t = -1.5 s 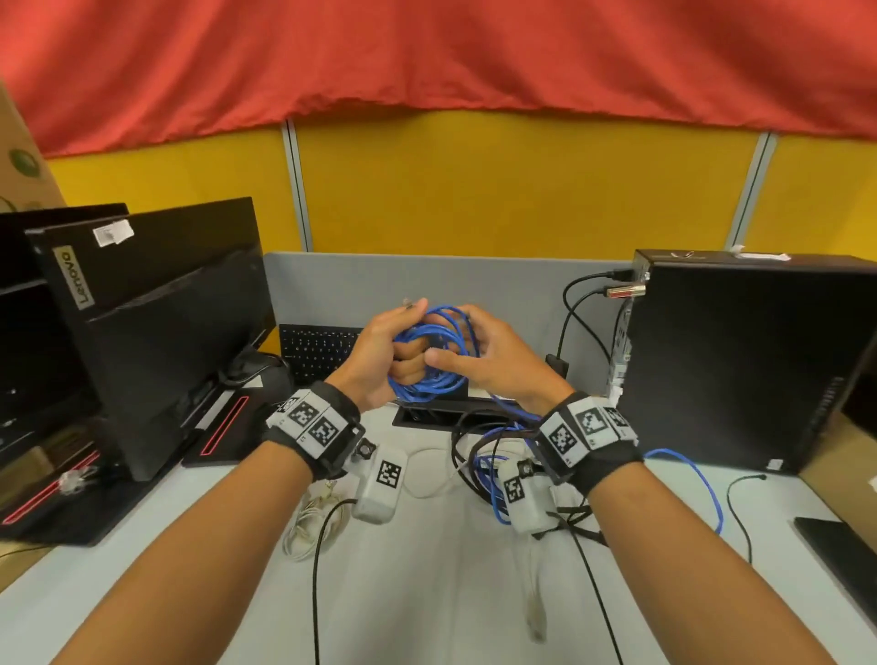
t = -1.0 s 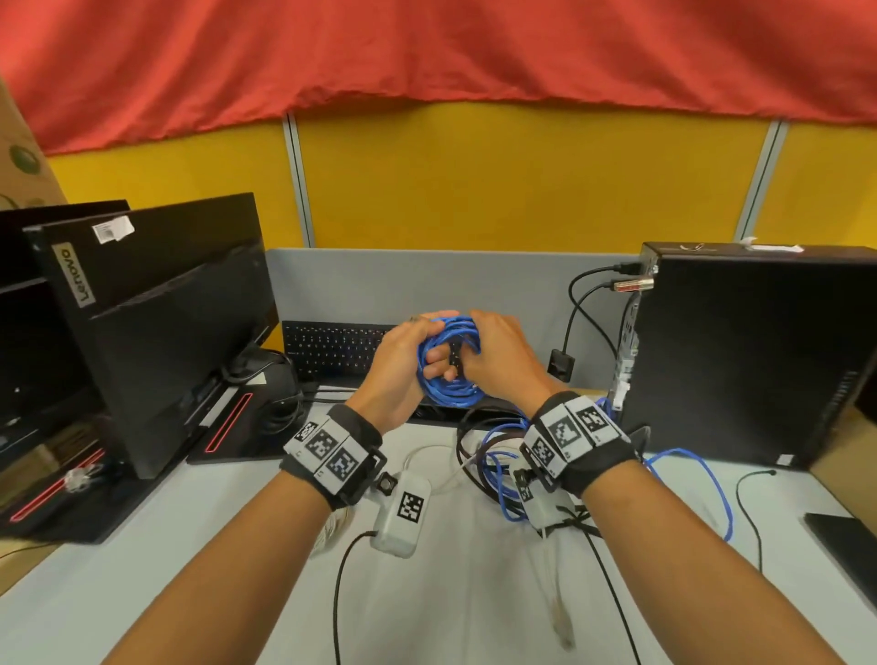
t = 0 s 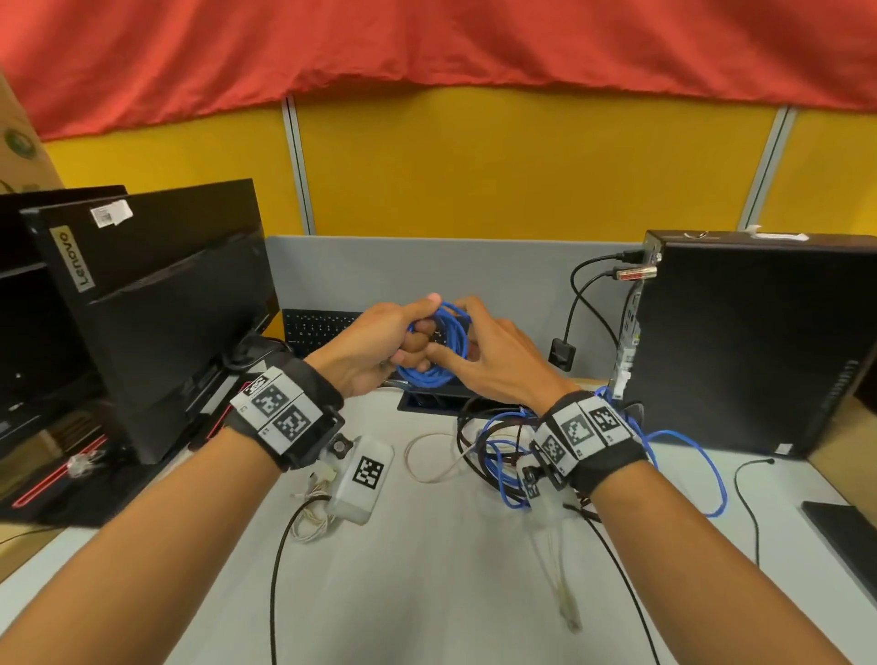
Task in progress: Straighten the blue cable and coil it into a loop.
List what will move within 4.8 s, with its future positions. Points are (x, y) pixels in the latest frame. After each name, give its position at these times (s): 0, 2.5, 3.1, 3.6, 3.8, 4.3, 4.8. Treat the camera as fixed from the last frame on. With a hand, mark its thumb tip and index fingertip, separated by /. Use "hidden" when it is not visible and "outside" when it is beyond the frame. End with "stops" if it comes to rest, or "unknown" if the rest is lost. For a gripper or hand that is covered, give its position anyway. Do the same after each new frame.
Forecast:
blue ethernet cable: (438, 346) (281, 265) (385, 244) (493, 308) (433, 319) (404, 275) (396, 310)
left hand: (435, 295)/(424, 327) (274, 248)/(266, 229) (391, 195)/(399, 209) (515, 280)/(500, 317) (451, 289)/(435, 316) (423, 237)/(396, 268) (403, 258)/(391, 292)
right hand: (426, 349)/(447, 318) (641, 370)/(638, 379) (559, 400)/(580, 408) (548, 274)/(536, 295) (632, 258)/(616, 273) (622, 348)/(634, 359) (606, 303)/(607, 322)

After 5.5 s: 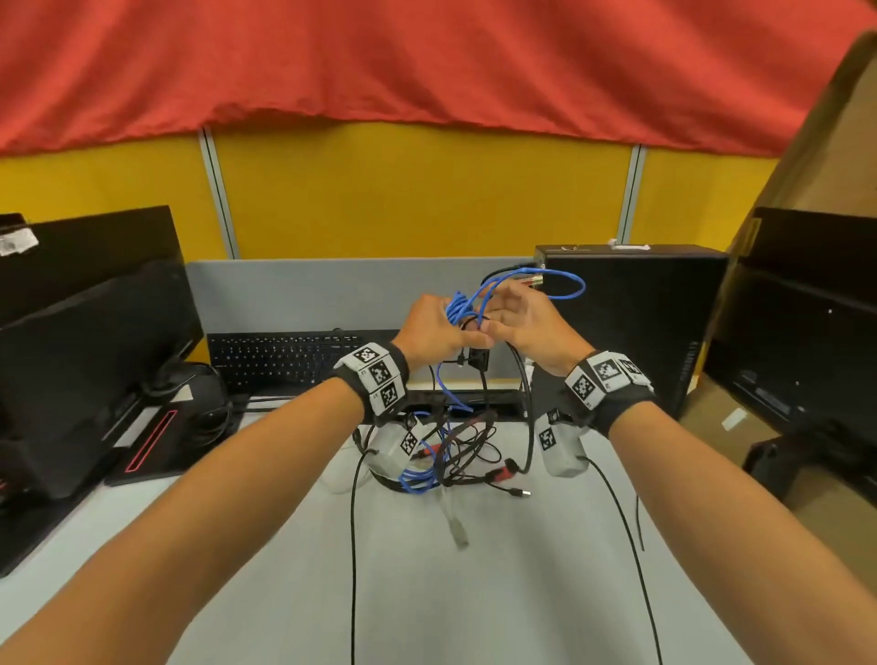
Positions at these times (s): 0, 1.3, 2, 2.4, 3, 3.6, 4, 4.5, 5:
blue ethernet cable: (463, 310) (358, 174) (371, 231) (317, 240) (349, 359) (386, 359) (382, 324) (302, 241) (371, 268)
tangle of dark cables with red plugs: (459, 446) (426, 447) (412, 467) (442, 458) (454, 447) (458, 465) (403, 463) stops
left hand: (492, 344)/(468, 339) (377, 167)/(372, 187) (362, 201)/(362, 206) (301, 224)/(300, 218) (356, 338)/(352, 348) (399, 346)/(379, 350) (398, 279)/(388, 300) (279, 198)/(283, 211) (400, 226)/(371, 252)
right hand: (479, 329)/(481, 299) (542, 400)/(526, 402) (466, 366)/(468, 366) (506, 361)/(517, 361) (512, 291)/(526, 309) (545, 351)/(548, 337) (417, 300)/(428, 277) (476, 264)/(459, 302) (416, 276)/(419, 222)

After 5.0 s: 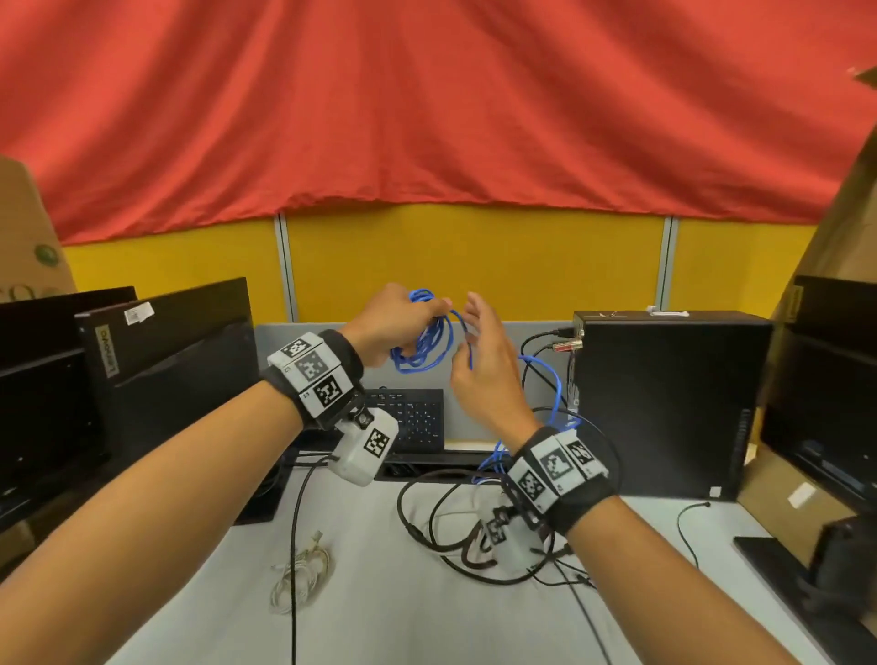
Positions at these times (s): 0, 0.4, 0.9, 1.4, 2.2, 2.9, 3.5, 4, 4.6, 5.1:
blue ethernet cable: (425, 336) (395, 329) (404, 400) (397, 389) (408, 404) (405, 349) (405, 331) (350, 390) (342, 390) (415, 413)
left hand: (451, 299)/(425, 323) (393, 292)/(391, 295) (427, 371)/(424, 400) (419, 360)/(401, 383) (411, 363)/(422, 388) (397, 311)/(395, 335) (410, 300)/(410, 325) (365, 366)/(359, 393) (335, 363)/(343, 361) (439, 389)/(434, 424)
right hand: (465, 344)/(467, 296) (446, 382)/(440, 356) (404, 398)/(409, 402) (437, 389)/(447, 385) (442, 370)/(442, 365) (444, 384)/(423, 389) (473, 374)/(458, 359) (515, 360)/(511, 363) (482, 408)/(471, 410) (426, 422)/(437, 415)

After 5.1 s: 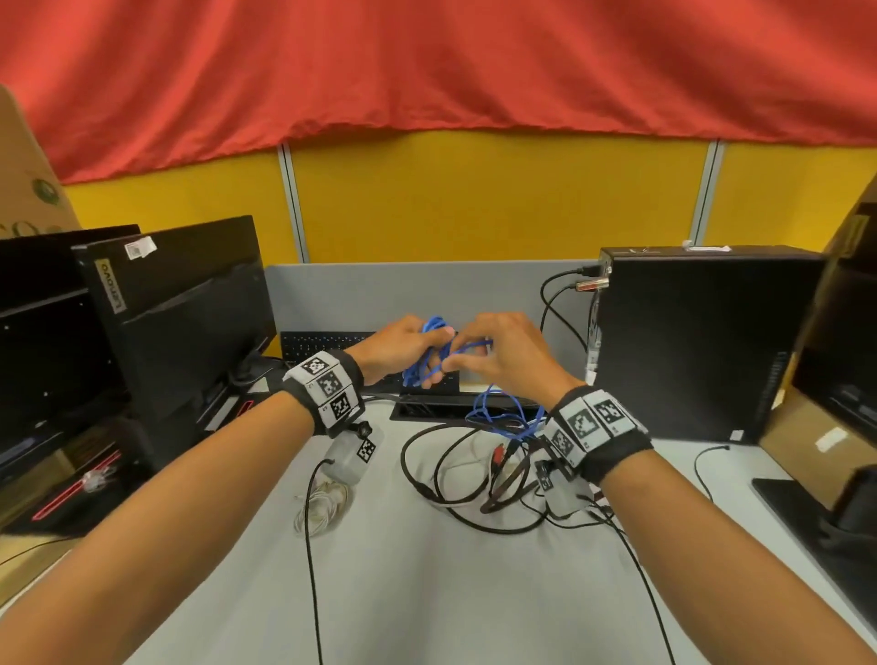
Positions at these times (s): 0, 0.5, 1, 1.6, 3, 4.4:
blue ethernet cable: (430, 352) (385, 327) (340, 351) (339, 304) (391, 328) (366, 262)
tangle of dark cables with red plugs: (480, 477) (480, 477) (480, 477) (480, 477) (480, 477) (536, 492)
long white cable: (466, 473) (466, 473) (466, 473) (466, 473) (466, 473) (526, 403)
left hand: (454, 328)/(449, 363) (400, 296)/(377, 315) (349, 312)/(334, 328) (334, 275)/(330, 279) (407, 290)/(401, 322) (361, 230)/(362, 234)
right hand: (441, 361)/(452, 355) (509, 320)/(525, 329) (532, 296)/(527, 308) (558, 257)/(552, 262) (407, 369)/(409, 374) (546, 243)/(541, 247)

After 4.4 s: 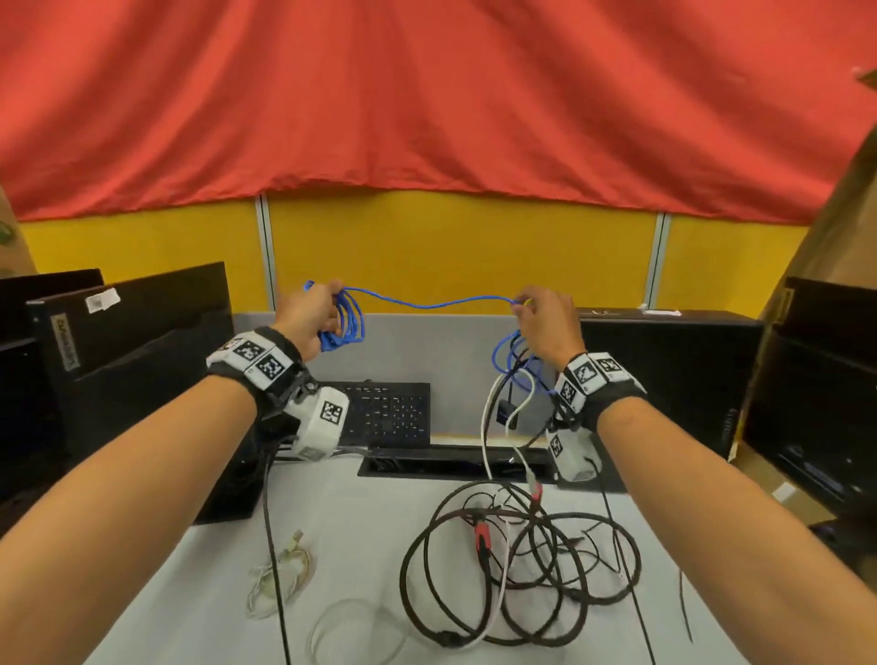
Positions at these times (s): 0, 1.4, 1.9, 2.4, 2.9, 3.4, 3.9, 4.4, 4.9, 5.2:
blue ethernet cable: (341, 318) (386, 275) (278, 316) (365, 349) (406, 396) (359, 345) (350, 312) (384, 365) (405, 395) (346, 386)
tangle of dark cables with red plugs: (510, 565) (483, 588) (513, 581) (551, 585) (564, 586) (550, 588) (550, 588) (515, 542) (573, 527) (573, 527)
long white cable: (499, 466) (504, 623) (505, 539) (554, 549) (534, 524) (503, 511) (584, 590) (499, 479) (528, 455) (528, 455)
left hand: (338, 287)/(339, 292) (373, 239)/(376, 253) (257, 296)/(262, 308) (388, 322)/(385, 341) (407, 345)/(400, 380) (348, 311)/(345, 324) (305, 272)/(319, 289) (388, 330)/(381, 346) (417, 355)/(403, 366) (339, 354)/(333, 357)
right hand: (516, 304)/(512, 308) (408, 392)/(400, 400) (483, 354)/(476, 357) (426, 396)/(436, 392) (466, 328)/(471, 333) (464, 297)/(459, 324) (494, 497)/(499, 456) (473, 412)/(486, 417) (417, 426)/(411, 415) (436, 493)/(418, 431)

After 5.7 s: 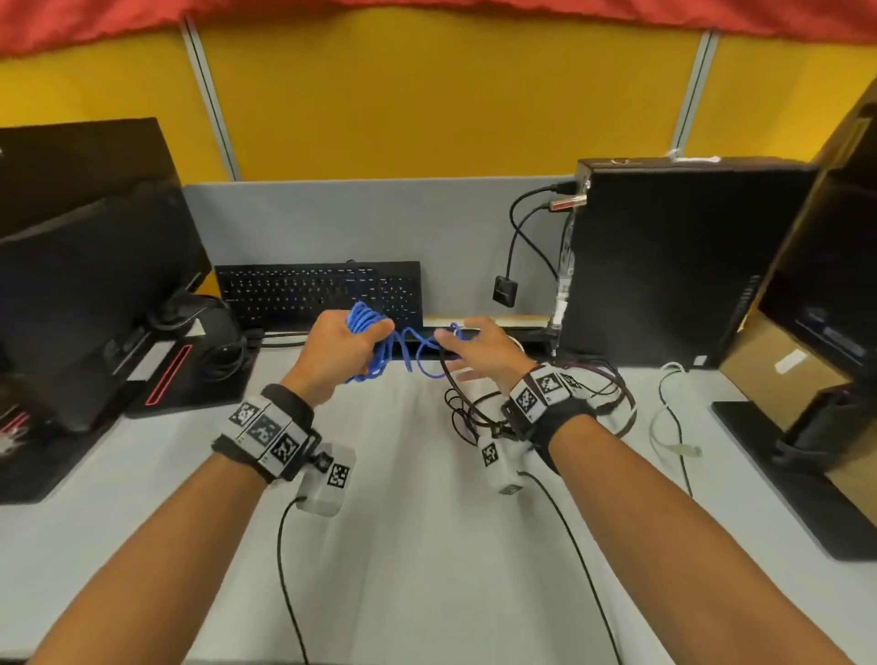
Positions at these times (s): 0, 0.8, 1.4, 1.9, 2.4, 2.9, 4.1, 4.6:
blue ethernet cable: (373, 341) (392, 326) (387, 313) (396, 313) (409, 296) (382, 296) (348, 310) (366, 309)
tangle of dark cables with red plugs: (582, 400) (582, 400) (582, 400) (555, 385) (558, 381) (549, 387) (496, 393) (511, 408)
long white cable: (518, 346) (518, 346) (456, 363) (451, 339) (430, 288) (414, 296) (418, 296) (428, 299)
left hand: (386, 321)/(372, 345) (413, 329)/(391, 336) (403, 304)/(385, 316) (427, 312)/(392, 321) (434, 293)/(414, 309) (393, 279)/(390, 290) (350, 303)/(350, 316) (352, 296)/(336, 303)
right hand: (435, 331)/(458, 322) (424, 335)/(436, 328) (432, 311)/(431, 318) (427, 284)/(424, 301) (440, 279)/(430, 301) (443, 298)/(433, 300) (498, 246)/(493, 277) (493, 278)/(497, 305)

